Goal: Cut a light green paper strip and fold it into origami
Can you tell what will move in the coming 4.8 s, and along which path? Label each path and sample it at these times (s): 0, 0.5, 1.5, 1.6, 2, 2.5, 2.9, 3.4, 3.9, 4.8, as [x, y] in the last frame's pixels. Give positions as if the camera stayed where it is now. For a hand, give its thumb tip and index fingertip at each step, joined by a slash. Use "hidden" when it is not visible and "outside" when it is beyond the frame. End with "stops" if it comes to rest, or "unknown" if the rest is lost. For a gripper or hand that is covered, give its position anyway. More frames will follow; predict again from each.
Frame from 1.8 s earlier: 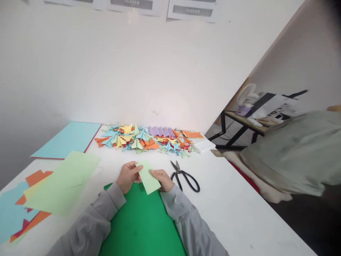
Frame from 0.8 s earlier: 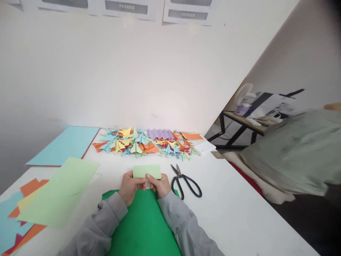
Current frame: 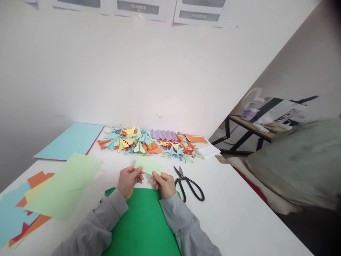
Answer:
small light green paper strip: [148, 166] [148, 171] [142, 184] [143, 185] [143, 187] [144, 187] [149, 181] [147, 182] [146, 183] [151, 194]
left hand: [143, 167]/[143, 172] [139, 164]/[139, 170] [143, 169]/[144, 171] [144, 171]/[144, 173] [146, 172]/[143, 175] [145, 169]/[144, 177] [147, 173]/[145, 176] [142, 169]/[141, 172] [141, 167]/[139, 175] [151, 181]/[149, 187]
right hand: [153, 172]/[152, 178] [148, 178]/[148, 186] [144, 182]/[144, 187] [144, 181]/[143, 186] [144, 182]/[143, 187] [145, 181]/[143, 185] [151, 175]/[148, 178] [149, 177]/[147, 180] [149, 177]/[147, 181] [106, 249]/[90, 220]

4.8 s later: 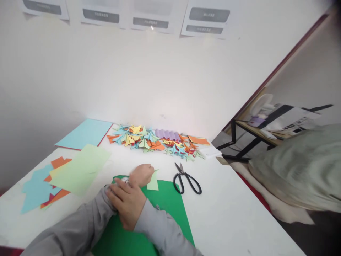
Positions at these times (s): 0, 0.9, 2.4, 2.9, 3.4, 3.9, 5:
small light green paper strip: [153, 181] [146, 172] [148, 184] [152, 178] [162, 171] [155, 169] [142, 166]
left hand: [154, 171]/[152, 176] [145, 161]/[146, 165] [150, 170]/[144, 175] [150, 171]/[146, 177] [149, 171]/[148, 177] [151, 169]/[149, 169] [147, 162]/[145, 162]
right hand: [116, 214]/[104, 191] [146, 174]/[147, 168] [150, 169]/[152, 170] [158, 164]/[160, 166] [170, 160]/[172, 162] [164, 160]/[165, 163] [150, 174]/[148, 179]

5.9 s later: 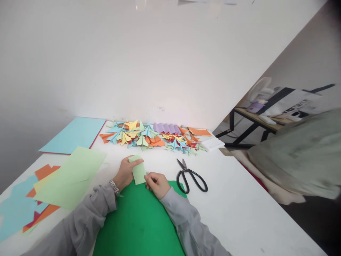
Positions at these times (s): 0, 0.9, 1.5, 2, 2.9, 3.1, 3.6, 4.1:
small light green paper strip: [138, 171] [138, 173] [143, 170] [150, 162] [148, 163] [148, 163] [147, 168] [151, 166]
left hand: [143, 161]/[140, 161] [138, 156]/[137, 158] [140, 157]/[139, 159] [142, 160]/[145, 156] [144, 161]/[148, 157] [144, 163]/[147, 159] [145, 165]/[150, 160] [147, 166]/[153, 167]
right hand: [145, 176]/[147, 186] [145, 177]/[147, 187] [153, 169]/[151, 172] [159, 164]/[158, 168] [154, 170]/[155, 171] [155, 168]/[155, 170] [155, 170]/[154, 164] [154, 170]/[155, 172]

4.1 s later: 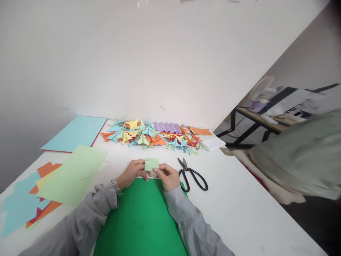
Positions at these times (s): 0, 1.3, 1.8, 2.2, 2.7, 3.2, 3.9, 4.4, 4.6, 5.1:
small light green paper strip: [151, 165] [150, 170] [151, 172] [152, 173] [152, 173] [152, 174] stops
left hand: [148, 164]/[154, 166] [150, 166]/[151, 165] [152, 169]/[151, 167] [152, 169]/[152, 169] [152, 169]/[151, 170] [152, 170]/[151, 172] [151, 169]/[151, 171] [151, 169]/[151, 172] [152, 171]/[151, 174] [152, 169]/[149, 174]

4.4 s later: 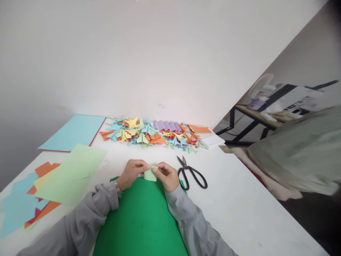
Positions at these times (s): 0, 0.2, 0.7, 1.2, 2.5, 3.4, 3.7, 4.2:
small light green paper strip: [150, 174] [150, 177] [151, 175] [150, 180] [155, 172] [151, 173] [152, 178] [153, 181]
left hand: [150, 167]/[150, 170] [151, 170]/[151, 173] [151, 167]/[148, 173] [152, 171]/[150, 176] [152, 165]/[146, 175] [152, 165]/[150, 173] [155, 170]/[149, 178] [152, 172]/[147, 179]

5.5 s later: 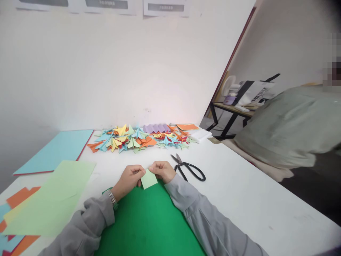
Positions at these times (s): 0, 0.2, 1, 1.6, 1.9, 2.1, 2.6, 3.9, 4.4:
small light green paper strip: [149, 179] [150, 177] [150, 171] [149, 173] [149, 176] [149, 177] [149, 183] [153, 175] [152, 177]
right hand: [148, 170]/[151, 171] [149, 168]/[153, 170] [151, 162]/[152, 165] [147, 168]/[154, 169] [148, 168]/[152, 170] [147, 168]/[152, 171] [147, 171]/[151, 175] [152, 165]/[154, 167] [151, 166]/[154, 168]

